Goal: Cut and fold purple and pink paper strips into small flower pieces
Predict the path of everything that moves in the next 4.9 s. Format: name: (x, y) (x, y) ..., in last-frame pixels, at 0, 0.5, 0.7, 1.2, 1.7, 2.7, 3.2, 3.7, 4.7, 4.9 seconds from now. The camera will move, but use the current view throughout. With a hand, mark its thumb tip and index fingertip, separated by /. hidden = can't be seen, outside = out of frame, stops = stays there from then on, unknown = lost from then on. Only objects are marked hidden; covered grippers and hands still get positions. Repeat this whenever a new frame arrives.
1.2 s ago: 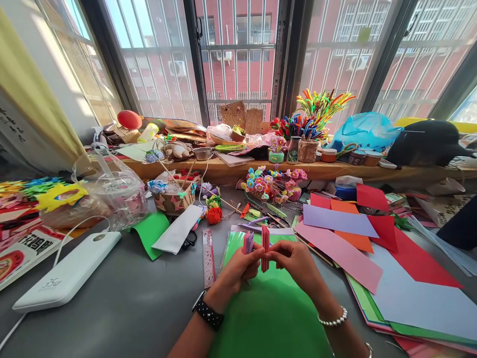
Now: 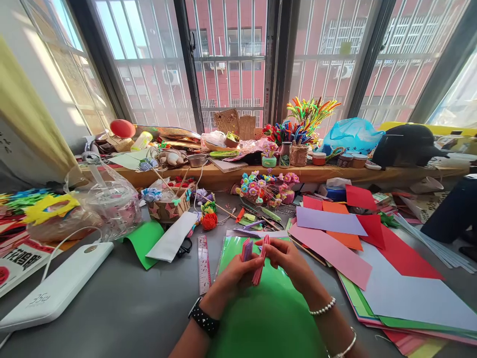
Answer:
folded pink paper strips: (261, 261) (264, 259) (261, 257) (263, 256) (261, 247) (262, 249) (262, 250) (261, 247) (255, 251) (253, 251)
bunch of folded purple and pink paper strips: (247, 251) (247, 254) (245, 255) (251, 261) (252, 263) (254, 267) (251, 263) (233, 254) (226, 248) (222, 247)
left hand: (264, 257)/(261, 267) (267, 261)/(266, 269) (267, 262)/(267, 274) (265, 259)/(264, 279) (260, 260)/(267, 259) (258, 260)/(262, 248) (255, 258)/(259, 248) (253, 252)/(251, 259) (245, 246)/(251, 244) (241, 245)/(246, 244)
right hand: (261, 248)/(256, 251) (263, 245)/(266, 257) (262, 246)/(262, 258) (264, 244)/(262, 251) (266, 243)/(259, 244) (264, 250)/(262, 249) (266, 248)/(266, 250) (276, 238)/(277, 238) (268, 249)/(262, 248) (266, 252)/(260, 249)

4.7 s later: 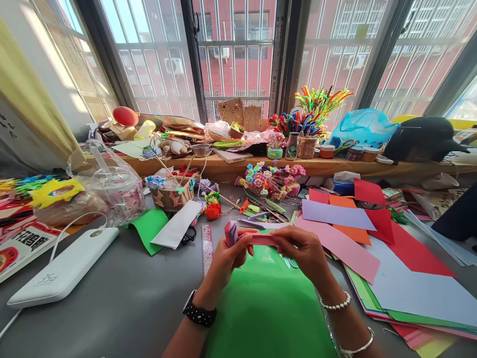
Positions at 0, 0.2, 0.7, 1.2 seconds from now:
left hand: (252, 234)/(257, 233) (247, 233)/(252, 233) (235, 225)/(244, 229) (249, 228)/(249, 234)
right hand: (275, 238)/(269, 237) (274, 240)/(267, 238) (265, 245)/(257, 241) (265, 240)/(253, 238)

